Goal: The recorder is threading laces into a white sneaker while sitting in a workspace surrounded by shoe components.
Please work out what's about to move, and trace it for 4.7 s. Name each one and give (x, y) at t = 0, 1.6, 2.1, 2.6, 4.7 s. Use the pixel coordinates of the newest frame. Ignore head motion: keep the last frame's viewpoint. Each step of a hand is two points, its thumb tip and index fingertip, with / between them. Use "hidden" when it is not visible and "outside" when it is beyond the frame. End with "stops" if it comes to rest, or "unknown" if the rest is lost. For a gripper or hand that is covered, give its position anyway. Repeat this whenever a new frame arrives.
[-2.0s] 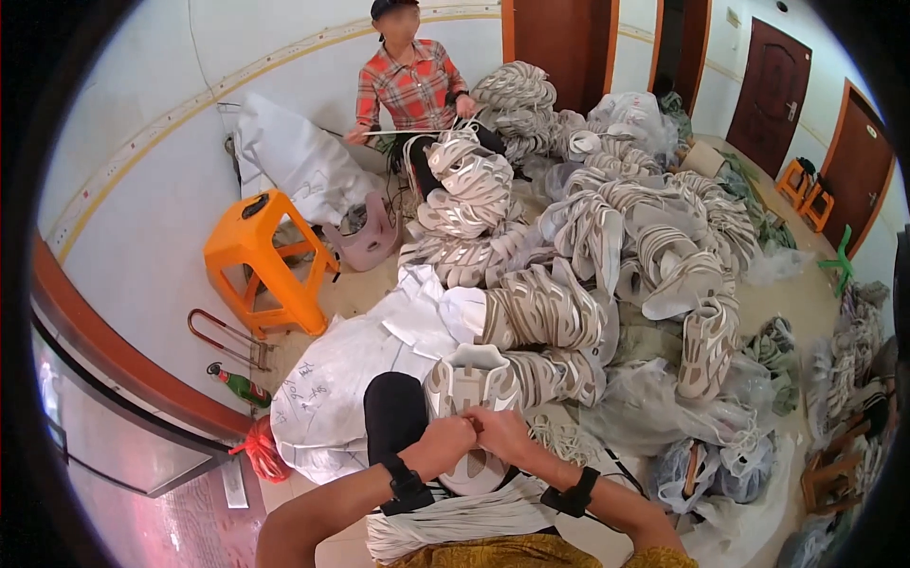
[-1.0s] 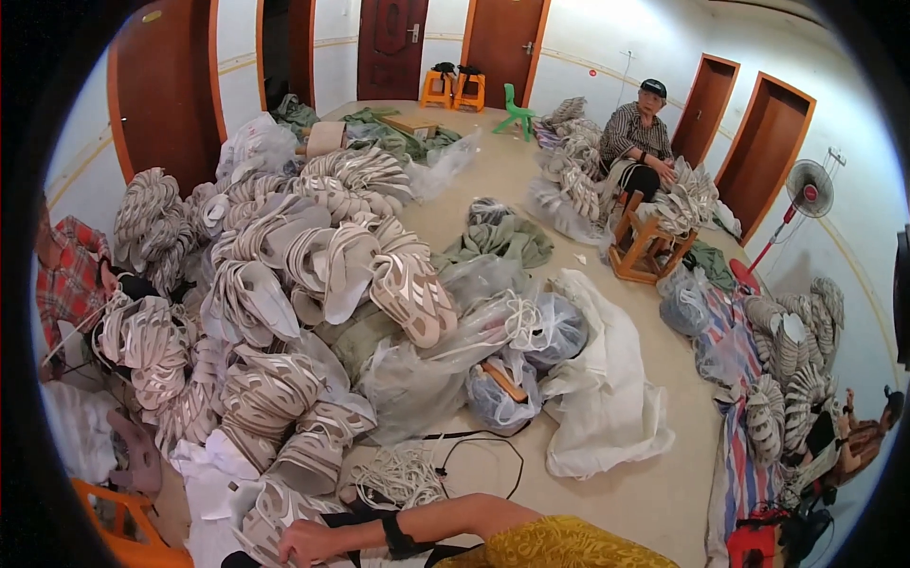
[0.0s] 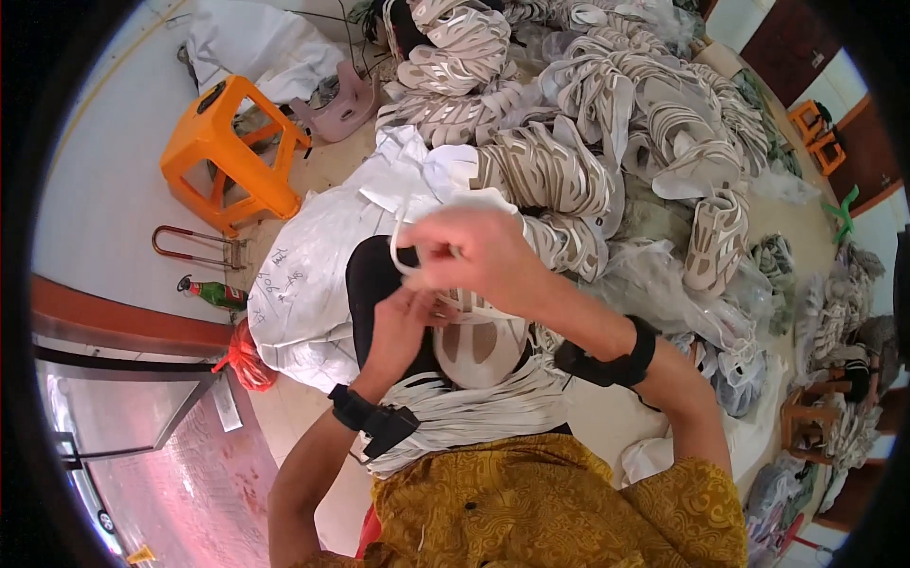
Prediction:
white and beige sneaker upper: (479, 319) (509, 294) stops
flat white shoelace: (404, 256) (512, 301) (718, 220) (879, 247) (500, 313)
right hand: (423, 307)/(411, 269) (766, 217)/(757, 191) unknown

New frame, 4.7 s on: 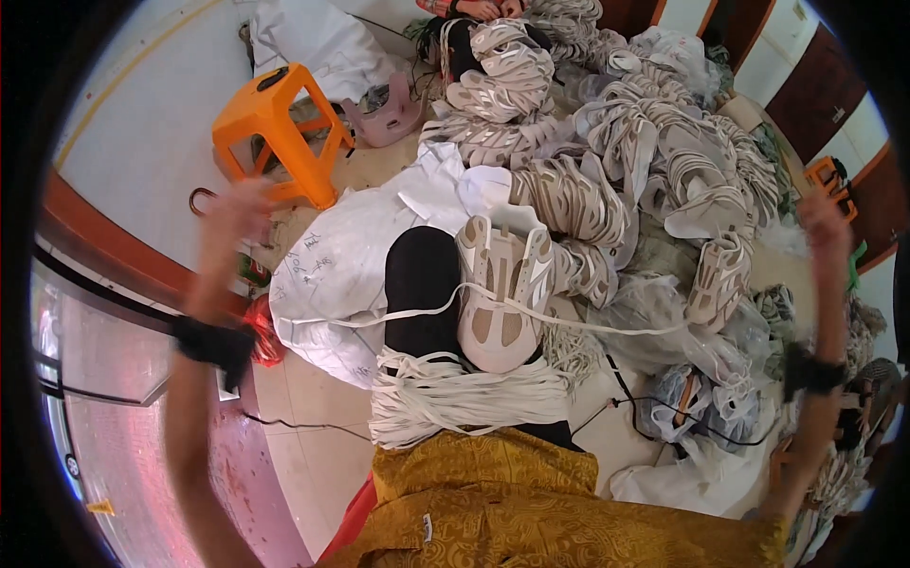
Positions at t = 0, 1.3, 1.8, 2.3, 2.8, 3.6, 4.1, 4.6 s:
white and beige sneaker upper: (502, 291) (471, 284) (475, 290) (481, 287) (480, 285) (484, 284) (489, 280) (492, 290)
flat white shoelace: (498, 300) (459, 306) (466, 325) (397, 321) (456, 324) (462, 322) (491, 317) (493, 317)
left hand: (242, 192)/(262, 182) (444, 289)/(444, 288) (457, 309)/(456, 308) (462, 321)/(463, 315) (455, 311)/(456, 298) (456, 315)/(448, 307) (485, 302)/(488, 299) (500, 299)/(490, 308)
right hand: (821, 209)/(810, 202) (479, 301)/(476, 295) (477, 306)/(477, 300) (478, 308)/(471, 300) (475, 301)/(472, 302) (472, 305)/(462, 301) (512, 319)/(508, 318) (514, 310)/(509, 318)

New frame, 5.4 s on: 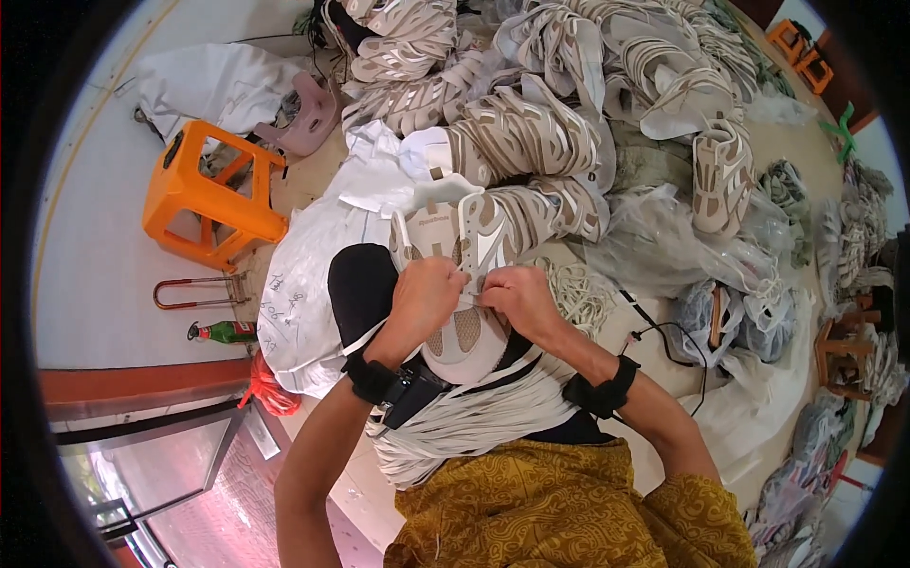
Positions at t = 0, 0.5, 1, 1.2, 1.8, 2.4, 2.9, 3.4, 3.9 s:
flat white shoelace: (468, 301) (467, 304) (471, 300) (468, 297) (461, 282) (454, 301) (455, 295) (454, 293) (405, 224)
left hand: (459, 273)/(450, 291) (463, 282)/(460, 303) (464, 293)/(462, 299) (456, 293)/(463, 294) (463, 285)/(459, 301) (437, 262)/(448, 264) (445, 254)/(462, 245) (450, 265)/(464, 274) (358, 87)/(389, 97)
right hand: (482, 299)/(488, 298) (481, 301)/(488, 300) (479, 309)/(477, 283) (482, 301)/(483, 281) (479, 294)/(484, 287) (457, 286)/(463, 283) (461, 260)/(460, 253) (455, 251)/(452, 248) (425, 262)/(391, 243)

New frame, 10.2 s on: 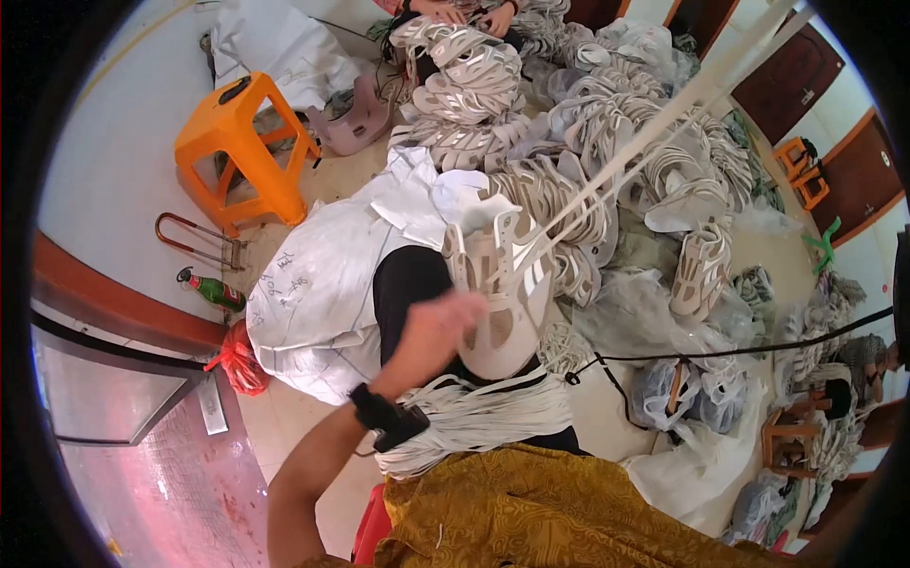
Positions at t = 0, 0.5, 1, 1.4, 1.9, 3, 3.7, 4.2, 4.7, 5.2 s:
flat white shoelace: (547, 241) (526, 267) (473, 328) (493, 270) (487, 311) (465, 302) (462, 299) (460, 299) (478, 309) (420, 316)
left hand: (477, 323)/(484, 303) (435, 183)/(443, 207) (240, 267)/(247, 277) (121, 296)/(128, 296) (68, 307)/(78, 297) (447, 337)/(454, 323) (431, 361)/(439, 338) (446, 286)/(451, 277) (462, 298)/(461, 296) (477, 315)/(481, 305)

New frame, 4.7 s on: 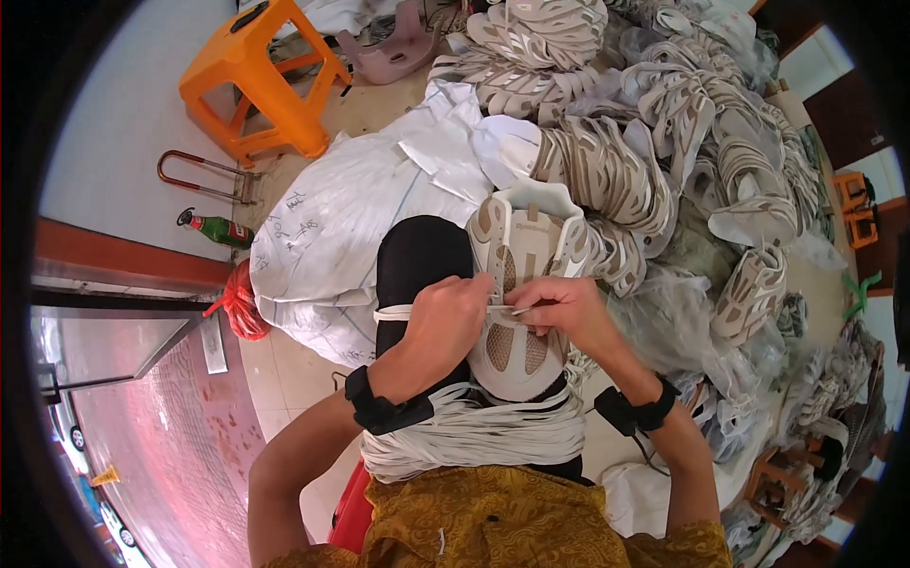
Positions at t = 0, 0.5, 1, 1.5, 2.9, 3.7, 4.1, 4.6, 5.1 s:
white and beige sneaker upper: (523, 291) (528, 292) (522, 292) (520, 296) (516, 300) (517, 298) (533, 311) (525, 293) (525, 293)
flat white shoelace: (502, 311) (428, 312) (502, 322) (511, 323) (531, 328) (530, 318) (548, 301) (522, 271) (526, 289)
left hand: (484, 294)/(484, 292) (500, 317)/(506, 308) (485, 309)/(480, 296) (486, 300)/(479, 299) (527, 299)/(532, 301) (506, 273)/(511, 266) (564, 196)/(577, 185) (513, 160)/(523, 149) (517, 159)/(518, 148)
right hand: (525, 314)/(519, 309) (530, 321)/(529, 315) (528, 331)/(520, 326) (543, 325)/(542, 317) (544, 324)/(550, 322) (552, 314)/(557, 291) (516, 306)/(510, 258) (532, 248)/(509, 244) (537, 273)/(536, 246)

